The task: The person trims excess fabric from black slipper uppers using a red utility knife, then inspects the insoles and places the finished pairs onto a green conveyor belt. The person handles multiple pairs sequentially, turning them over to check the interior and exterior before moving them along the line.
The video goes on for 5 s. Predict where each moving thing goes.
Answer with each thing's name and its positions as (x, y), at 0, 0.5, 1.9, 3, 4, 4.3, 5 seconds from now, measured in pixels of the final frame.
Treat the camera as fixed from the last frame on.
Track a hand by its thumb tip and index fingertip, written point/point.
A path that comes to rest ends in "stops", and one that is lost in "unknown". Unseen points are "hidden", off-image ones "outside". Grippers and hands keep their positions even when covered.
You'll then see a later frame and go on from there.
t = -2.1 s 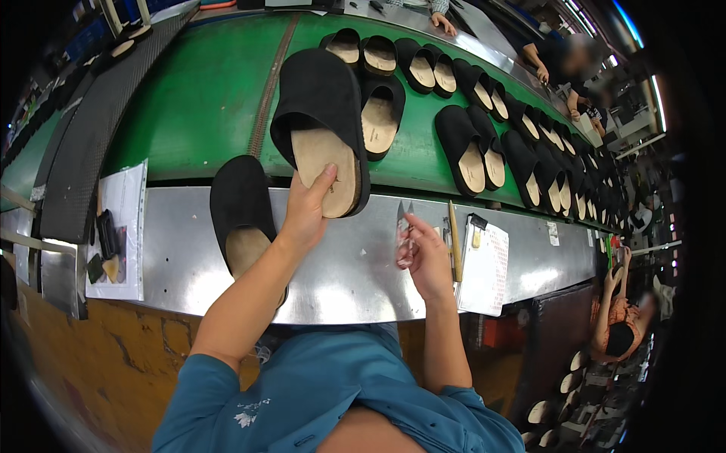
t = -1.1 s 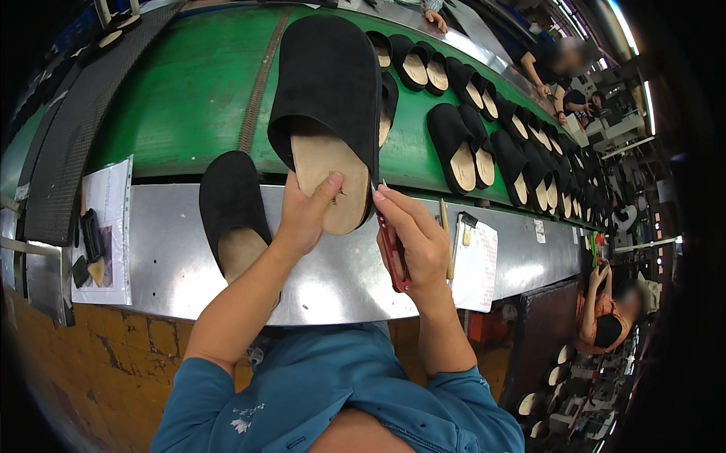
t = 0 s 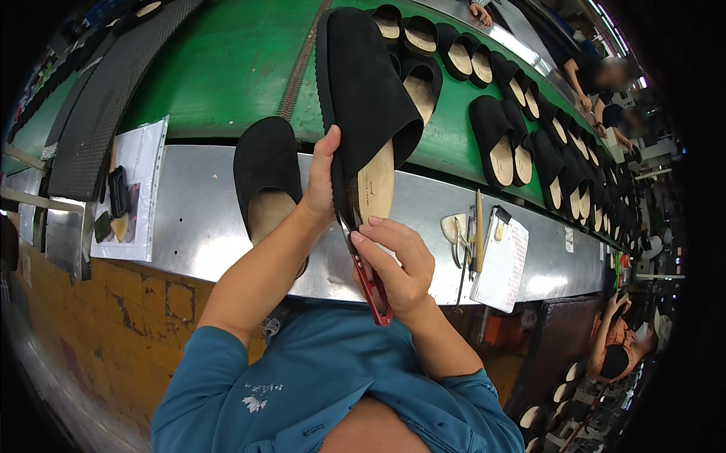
black slipper: (363, 113) (362, 115) (355, 119) (439, 203) (433, 174) (435, 185) (331, 213)
black slipper: (269, 183) (269, 183) (269, 183) (278, 191) (298, 155) (326, 167) (271, 227)
red thread snips: (368, 277) (366, 270) (430, 249) hidden hidden hidden (439, 241)
left hand: (329, 121)/(380, 131) (336, 129)/(367, 119) (331, 129)/(370, 131) (254, 203)/(261, 195) (297, 217)/(263, 175) (325, 230)/(290, 174) (291, 236)/(314, 231)
right hand: (360, 256)/(358, 232) (359, 251)/(357, 229) (435, 243)/(434, 228) (417, 228)/(403, 205) (440, 234)/(465, 208) (439, 236)/(448, 207) (364, 255)/(352, 234)

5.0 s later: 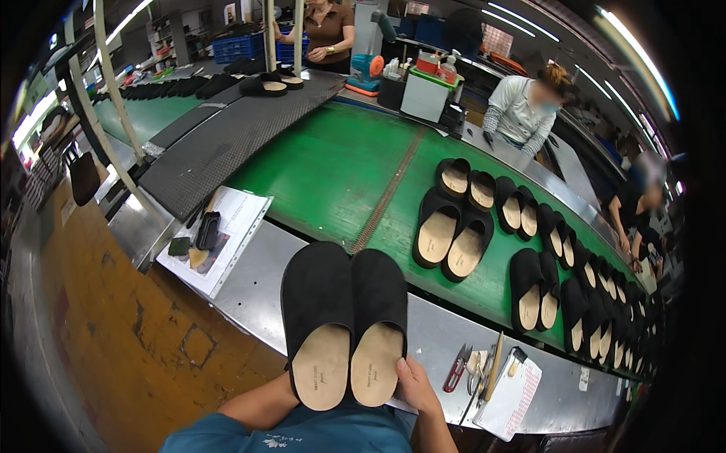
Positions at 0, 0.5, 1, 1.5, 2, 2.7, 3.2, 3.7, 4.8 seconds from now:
black slipper: (379, 325) (252, 88) (252, 88) (252, 88) (252, 88) (252, 88) hidden hidden hidden
black slipper: (318, 324) (226, 115) (226, 115) (226, 115) (226, 115) hidden hidden hidden hidden
black slipper: (437, 226) (437, 226) (437, 226) (425, 231) (385, 295) stops
black slipper: (468, 243) (468, 243) (468, 243) (464, 254) (428, 318) (428, 318) (428, 318) (428, 318) (418, 317)
pair of black slippers: (466, 183) (466, 183) (466, 183) (466, 183) (466, 183) (466, 183) (462, 206) (541, 352) hidden
left hand: (337, 335)/(356, 338) (229, 123)/(242, 127) (420, 229)/(417, 231) (446, 238)/(437, 235) (370, 230)/(373, 231) (382, 223)/(381, 225) (377, 226)/(378, 228) (361, 207)/(362, 207) (353, 292)/(344, 276)
right hand: (394, 363)/(390, 346) (394, 359)/(401, 346) (392, 354)/(397, 344) (420, 346)/(424, 339) (442, 355)/(444, 342) (477, 219)/(482, 216) (474, 204)/(478, 210) (537, 361)/(536, 370) (408, 337)/(435, 329)

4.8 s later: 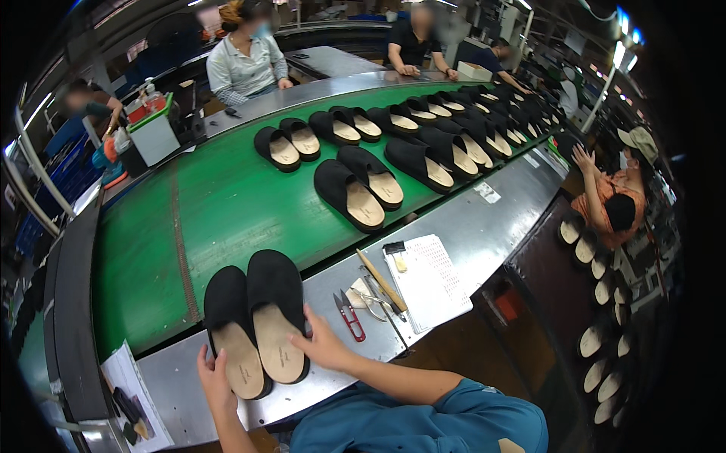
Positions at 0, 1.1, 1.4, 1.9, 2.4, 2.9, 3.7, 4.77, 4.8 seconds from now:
black slipper: (235, 331) (222, 340) (237, 345) (249, 348) (234, 342) (241, 359) (239, 360) (220, 389) (220, 388)
black slipper: (279, 316) (290, 304) (298, 311) (304, 317) (299, 308) (316, 318) (309, 318) (287, 346) (287, 346)
left hand: (220, 352)/(209, 344) (181, 351)/(209, 325) (198, 344)/(223, 326) (205, 342)/(233, 325) (208, 361)/(227, 337) (220, 368)/(244, 348) (215, 391)/(228, 370) (226, 398)/(249, 394) (221, 399)/(244, 393)
right hand: (288, 337)/(306, 306) (328, 271)/(291, 282) (320, 278)/(296, 284) (327, 279)/(300, 290) (346, 290)/(308, 297) (323, 324)/(314, 306) (362, 302)/(332, 302) (326, 309)/(321, 301) (326, 306)/(326, 290)

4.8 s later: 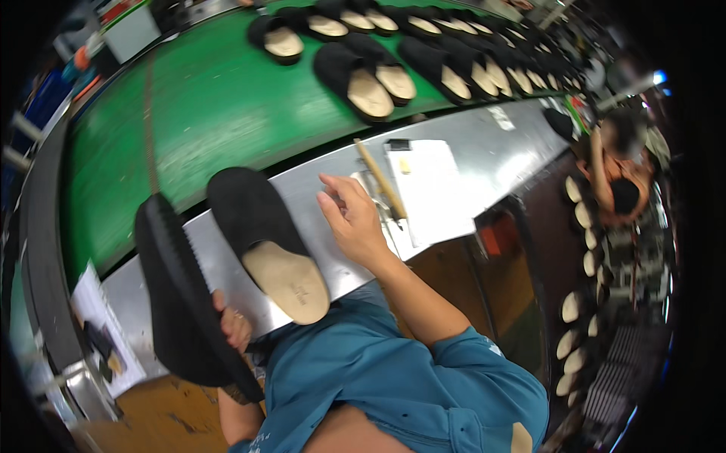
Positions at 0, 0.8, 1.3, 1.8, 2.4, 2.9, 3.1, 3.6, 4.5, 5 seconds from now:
black slipper: (187, 300) (201, 259) (236, 253) (233, 261) (219, 273) (288, 226) (445, 191) hidden hidden hidden
black slipper: (268, 243) (268, 243) (268, 243) (268, 243) (267, 221) (347, 168) (498, 199) hidden hidden hidden
black slipper: (354, 82) (354, 82) (354, 82) (354, 82) (354, 82) (354, 82) (354, 82) (354, 82) (360, 87) (215, 255)
black slipper: (383, 68) (383, 68) (383, 68) (383, 68) (383, 68) (383, 68) (383, 68) (383, 68) (389, 64) (223, 216)
left hand: (190, 311)/(216, 303) (210, 272)/(221, 266) (226, 263)/(238, 250) (248, 270)/(228, 241) (187, 282)/(209, 266) (187, 256)/(215, 243) (203, 235)/(212, 228) (205, 204)/(209, 196) (244, 205)/(237, 199) (167, 267)/(165, 250)
right hand: (322, 198)/(325, 179) (437, 153)/(438, 146) (443, 147)/(446, 144) (234, 205)/(224, 181) (246, 295)/(266, 276) (333, 212)/(346, 218) (482, 205)/(479, 219) (571, 208)/(571, 207) (384, 76)/(385, 76) (284, 234)/(281, 215)

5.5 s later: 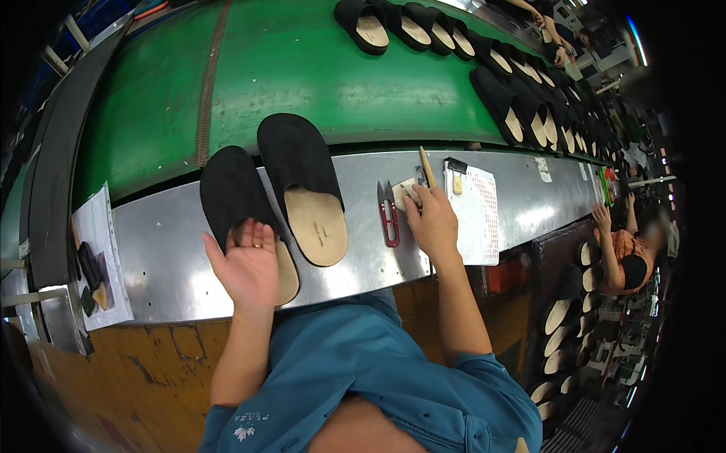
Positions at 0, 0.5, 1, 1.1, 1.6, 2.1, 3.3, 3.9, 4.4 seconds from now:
black slipper: (244, 217) (219, 226) (250, 242) (249, 243) (256, 243) (225, 213) (241, 200) (232, 200) (217, 206)
black slipper: (303, 188) (303, 188) (303, 188) (303, 188) (303, 188) (303, 188) (322, 176) (325, 176) (329, 178)
off-white rubber cleaning block: (405, 194) (397, 190) (279, 239) (276, 238) (281, 216) hidden (417, 201) stops
left hand: (210, 236)/(238, 218) (244, 257)/(231, 227) (307, 283)/(305, 252) (309, 288)/(309, 259) (313, 280)/(311, 252) (257, 245)/(252, 220) (218, 236)/(246, 206) (211, 243)/(240, 209) (167, 265)/(207, 218)
right hand: (410, 199)/(417, 190) (395, 186)/(402, 170) (272, 231)/(285, 192) (262, 246)/(274, 211) (264, 223)/(280, 189) (396, 192)/(408, 175) (369, 163)/(321, 166) (381, 168)/(333, 163) (403, 177)/(345, 161)

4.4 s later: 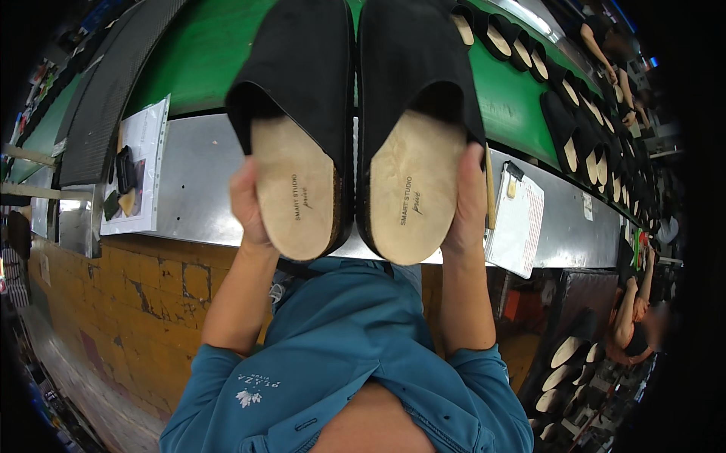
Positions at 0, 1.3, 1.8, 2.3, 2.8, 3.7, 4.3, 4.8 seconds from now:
black slipper: (295, 125) (311, 165) (306, 131) (309, 169) (324, 173) (395, 122) (422, 142) (301, 126)
black slipper: (416, 127) (417, 166) (419, 147) (415, 173) stops
off-white rubber cleaning block: (477, 187) (477, 187) (477, 187) (477, 187) (477, 187) (480, 183) (523, 72) (449, 181)
left hand: (221, 167)/(281, 132) (287, 170)/(298, 152) (240, 150)/(272, 130) (257, 161)/(299, 144) (253, 156)/(277, 126) (422, 153)/(418, 46) (431, 182)/(441, 74) (296, 145)/(303, 131)
right hand: (482, 147)/(429, 121) (455, 180)/(425, 165) (476, 164)/(436, 157) (423, 117)/(407, 80) (392, 140)/(362, 78) (464, 178)/(478, 170) (501, 69)/(531, 51) (456, 173)/(466, 159)

